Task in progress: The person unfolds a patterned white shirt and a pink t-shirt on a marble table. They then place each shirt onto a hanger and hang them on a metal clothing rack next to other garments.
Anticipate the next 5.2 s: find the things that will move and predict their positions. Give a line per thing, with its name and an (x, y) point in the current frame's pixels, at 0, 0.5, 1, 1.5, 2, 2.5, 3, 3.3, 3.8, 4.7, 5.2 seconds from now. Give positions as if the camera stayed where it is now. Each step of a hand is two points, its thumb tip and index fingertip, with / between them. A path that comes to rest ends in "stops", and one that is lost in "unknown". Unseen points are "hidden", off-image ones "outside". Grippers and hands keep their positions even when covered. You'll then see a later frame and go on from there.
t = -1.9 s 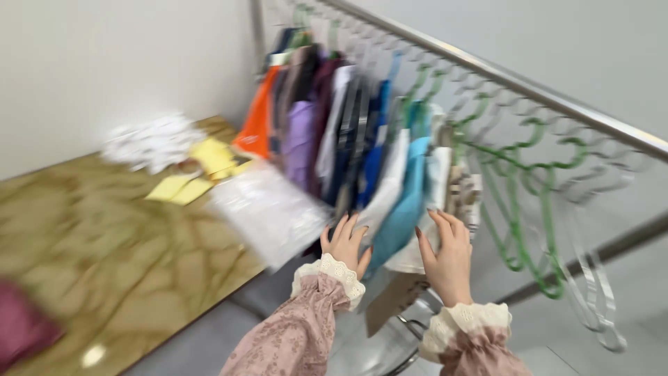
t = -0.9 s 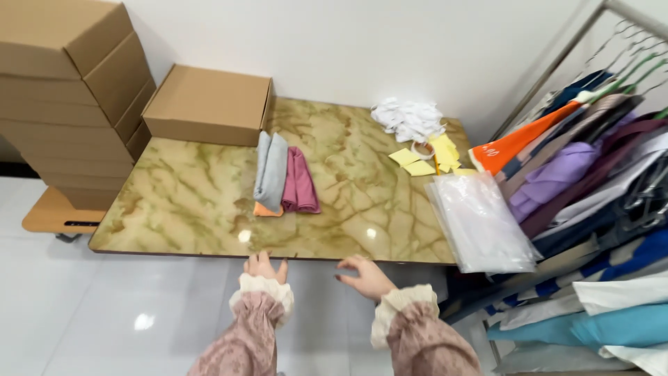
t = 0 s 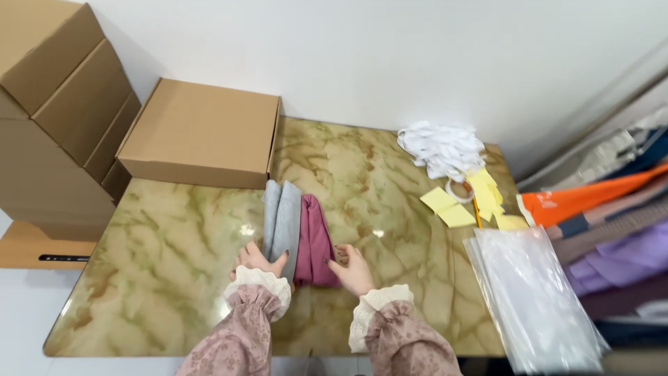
pink t-shirt: (314, 240) (312, 237) (293, 246) (203, 252) (275, 234) (290, 235) (308, 223) (316, 242) (311, 230) (317, 205) (319, 210)
folded gray and orange garments: (282, 225) (282, 226) (265, 231) (163, 242) (154, 236) (138, 251) stops
left hand: (286, 256)/(253, 243) (294, 254)/(265, 243) (268, 252)/(242, 243) (158, 260)/(127, 255) (116, 235)/(109, 232) (277, 252)/(256, 239) (263, 252)/(262, 241) (245, 236)/(242, 227) (258, 236)/(263, 213) (264, 229)/(270, 205) (267, 219)/(271, 208)
right hand: (329, 263)/(337, 250) (301, 241)/(327, 220) (281, 244)/(301, 236) (192, 248)/(216, 235) (263, 233)/(280, 218) (292, 241)/(298, 231) (345, 254)/(346, 239) (383, 231)/(384, 214) (363, 237)/(364, 214) (370, 221)/(374, 208) (364, 218)/(363, 199)

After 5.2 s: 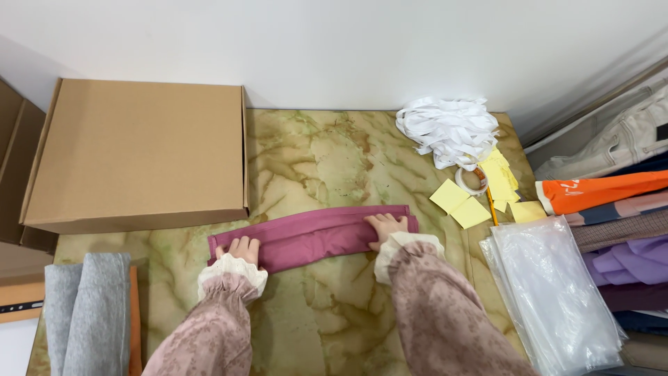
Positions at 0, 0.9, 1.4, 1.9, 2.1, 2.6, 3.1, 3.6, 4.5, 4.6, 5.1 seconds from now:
pink t-shirt: (313, 236) (317, 255) (320, 257) (316, 254) (314, 244) (319, 262) (321, 261) (326, 276) (331, 304) (332, 304) (329, 317)
left hand: (253, 272)/(255, 253) (270, 310)/(261, 275) (270, 347)/(267, 331) (266, 320)/(264, 303) (266, 311)/(261, 303) (273, 340)/(263, 313) (271, 340)/(268, 341) outside/(279, 346) outside outside outside
right hand: (370, 247)/(366, 221) (378, 280)/(372, 249) (386, 314)/(384, 284) (381, 287)/(377, 270) (383, 279)/(383, 264) (388, 297)/(388, 278) (401, 302)/(400, 289) (405, 319)/(395, 287) (416, 356)/(411, 331) (413, 357)/(406, 328) outside

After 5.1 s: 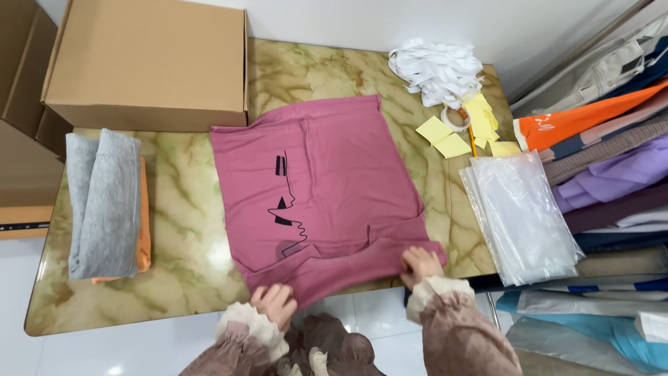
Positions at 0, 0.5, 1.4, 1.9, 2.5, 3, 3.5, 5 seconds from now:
pink t-shirt: (318, 198) (318, 202) (323, 204) (324, 203) (324, 200) (324, 198) (325, 208) (323, 211)
left hand: (289, 306)/(290, 306) (301, 311)/(299, 287) (315, 297)/(302, 287) (330, 289)/(315, 286) (327, 284)/(314, 287) (337, 275)/(332, 279) (246, 294)/(251, 295) (326, 250)/(312, 222)
right hand: (406, 276)/(407, 269) (389, 275)/(389, 247) (375, 279)/(386, 272) (402, 266)/(407, 261) (405, 263)/(419, 244) (402, 260)/(417, 240) (402, 260)/(419, 241) (499, 253)/(519, 248)

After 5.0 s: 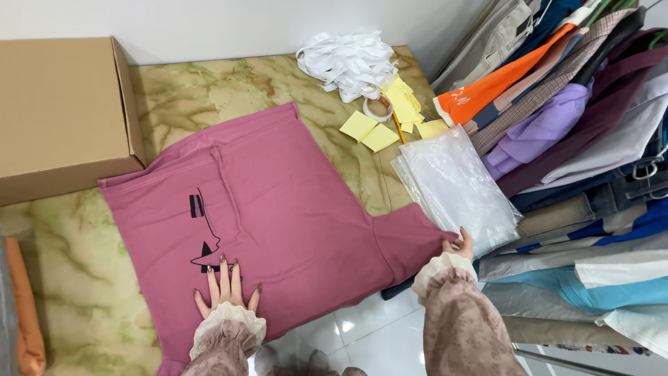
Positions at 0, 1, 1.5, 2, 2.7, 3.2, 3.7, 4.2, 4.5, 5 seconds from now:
pink t-shirt: (261, 238) (254, 234) (244, 218) (240, 200) (247, 206) (248, 210) (248, 213) (251, 221) (255, 220) (261, 209)
left hand: (258, 289)/(235, 264) (182, 264)/(153, 242) (154, 211)/(142, 193) (140, 202)/(128, 189) (137, 213)/(124, 209) (130, 212)/(121, 203) (109, 204)/(104, 204) (110, 210)/(101, 210) (134, 205)/(105, 210) (135, 176)/(132, 168)
right hand: (443, 238)/(460, 228) (327, 227)/(340, 204) (301, 162)/(299, 147) (289, 132)/(284, 119) (291, 126)/(293, 119) (301, 131)/(302, 123) (301, 123)/(303, 118) (307, 116)/(309, 111) (303, 121)/(313, 105) (311, 112)/(312, 106)

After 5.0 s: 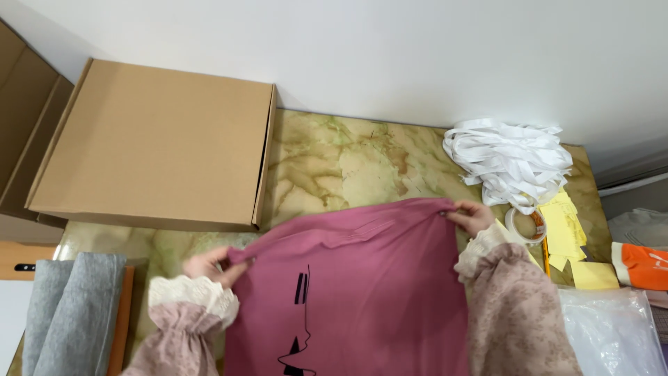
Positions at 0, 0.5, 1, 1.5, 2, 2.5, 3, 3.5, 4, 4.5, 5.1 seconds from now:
pink t-shirt: (347, 292) (344, 257) (336, 237) (336, 237) (329, 243) (329, 251) (331, 226) (330, 223) (335, 226) (342, 259) (362, 310)
left hand: (250, 265)/(249, 254) (228, 159)/(223, 155) (294, 264)/(285, 237) (304, 357)/(303, 319) outside outside outside outside outside outside outside
right hand: (444, 216)/(448, 211) (452, 137)/(455, 134) (414, 238)/(419, 216) (429, 358)/(441, 349) outside outside outside outside outside outside outside

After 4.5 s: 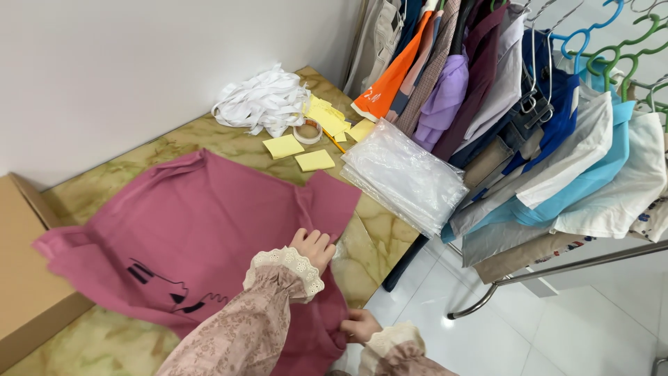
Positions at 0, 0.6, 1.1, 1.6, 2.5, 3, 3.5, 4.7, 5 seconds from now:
pink t-shirt: (204, 245) (244, 261) (331, 300) outside (587, 349) (585, 295) (566, 261) (539, 264) (529, 268)
left hand: (320, 247)/(322, 255) (332, 288)/(331, 283) (440, 333)/(442, 331) outside (637, 335)/(616, 335) (662, 259)/(639, 262) (650, 234)/(632, 244) (666, 228)/(649, 230) outside/(649, 232)
right hand: (340, 326)/(334, 320) (409, 319)/(406, 316) (534, 346)/(527, 337) outside outside outside outside outside outside

